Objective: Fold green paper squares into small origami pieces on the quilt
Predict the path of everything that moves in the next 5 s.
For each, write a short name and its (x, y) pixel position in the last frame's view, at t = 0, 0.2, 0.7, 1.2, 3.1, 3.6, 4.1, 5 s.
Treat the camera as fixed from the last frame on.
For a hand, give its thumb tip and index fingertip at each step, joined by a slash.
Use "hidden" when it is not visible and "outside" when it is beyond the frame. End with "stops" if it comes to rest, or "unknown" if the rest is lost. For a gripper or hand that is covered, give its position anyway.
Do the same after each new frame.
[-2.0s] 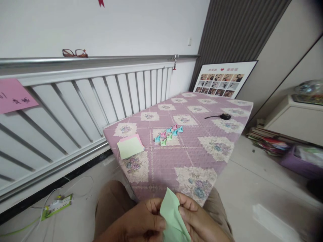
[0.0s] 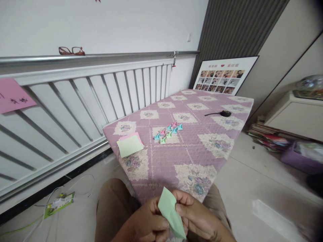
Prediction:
folded green origami paper: (171, 212) (170, 208) (168, 201) (170, 195) (169, 198) (169, 199) (169, 201) (158, 179)
left hand: (174, 228)/(181, 216) (172, 219)/(175, 211) (163, 204)/(162, 186) (169, 209)/(171, 205) unknown
right hand: (175, 207)/(171, 206) (176, 203)/(172, 204) (173, 198)/(177, 205) (177, 205)/(174, 210) (173, 189)/(175, 198) (173, 188)/(175, 196) (173, 188)/(173, 185) (179, 173)/(173, 170)

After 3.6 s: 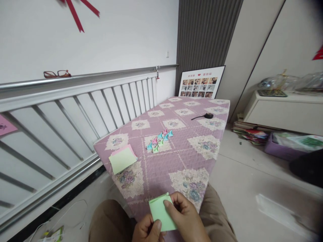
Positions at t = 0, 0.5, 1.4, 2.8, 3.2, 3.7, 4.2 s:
folded green origami paper: (162, 212) (163, 214) (152, 191) (152, 183) stops
right hand: (165, 199)/(169, 207) (164, 199)/(165, 195) (169, 182)/(165, 179) (157, 183)/(160, 194) (160, 180)/(164, 192) (162, 180)/(165, 192) (161, 178)/(164, 189)

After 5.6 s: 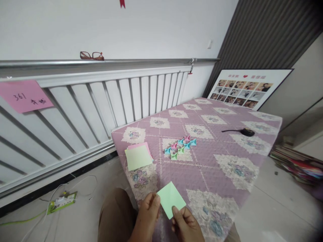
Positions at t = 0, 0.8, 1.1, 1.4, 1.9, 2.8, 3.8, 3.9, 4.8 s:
folded green origami paper: (171, 199) (176, 208) (183, 220) (185, 217) (186, 226) (184, 219) (180, 214) (181, 214) (183, 216)
left hand: (161, 196)/(162, 207) (173, 222)/(178, 215) (175, 230)/(178, 228) (174, 224)/(170, 228) (175, 210)/(174, 214) (173, 211)/(175, 207) outside/(187, 232) outside/(187, 232) outside/(189, 233)
right hand: (173, 205)/(175, 220) (186, 209)/(182, 207) (181, 215)/(180, 216) (188, 208)/(183, 214) (188, 214)/(185, 223) (194, 220)/(194, 221) (184, 213)/(186, 213) (185, 205)/(188, 208) (192, 218)/(188, 209)

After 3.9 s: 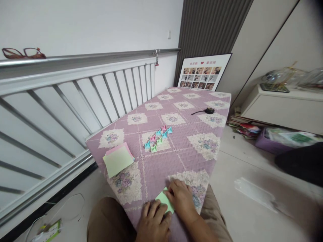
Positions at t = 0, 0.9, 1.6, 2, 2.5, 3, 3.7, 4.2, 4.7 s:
left hand: (173, 228)/(171, 213) (168, 226)/(173, 214) (158, 201)/(161, 195) (158, 202)/(161, 196) (159, 199)/(160, 201) (160, 200)/(161, 203) (158, 205)/(160, 204) (159, 211)/(165, 204) (160, 212)/(165, 205)
right hand: (168, 190)/(170, 192) (174, 200)/(170, 193) (173, 201)/(169, 194) (173, 199)/(169, 194) (173, 200)/(173, 203) (171, 202)/(173, 208) (173, 208)/(170, 208) (173, 209)/(170, 207) (176, 211)/(172, 210)

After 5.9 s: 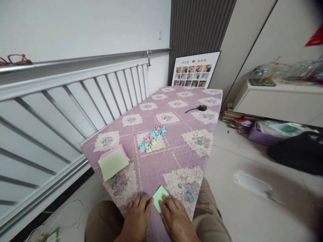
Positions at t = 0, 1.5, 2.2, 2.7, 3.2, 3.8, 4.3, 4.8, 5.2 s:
left hand: (144, 207)/(153, 198) (158, 215)/(163, 204) (158, 216)/(162, 202) (158, 216)/(160, 198) (157, 215)/(160, 198) (158, 215)/(163, 202) (164, 217)/(166, 210) (162, 222)/(165, 212) (162, 221)/(165, 212)
right hand: (164, 212)/(158, 201) (167, 195)/(167, 197) (167, 197)/(167, 201) (166, 198)/(167, 202) (166, 203)/(167, 207) (168, 208)/(164, 205) (169, 208)/(163, 204) (178, 211)/(170, 202) (168, 202)/(167, 206)

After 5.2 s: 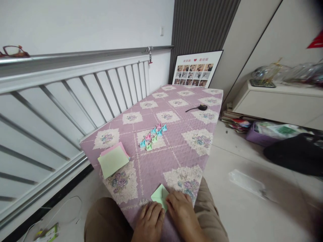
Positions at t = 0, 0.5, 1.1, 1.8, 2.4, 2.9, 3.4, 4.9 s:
left hand: (162, 219)/(165, 210) (160, 215)/(164, 211) (160, 219)/(164, 211) (153, 204)/(156, 192) (154, 200)/(156, 194) (155, 201)/(156, 200) (152, 196)/(155, 194) (151, 203)/(151, 207)
right hand: (168, 200)/(167, 204) (167, 197)/(168, 199) (173, 196)/(176, 199) (168, 200)/(167, 192) (169, 200)/(167, 193) (169, 201)/(163, 194) (163, 195)/(162, 198) (167, 201)/(169, 205)

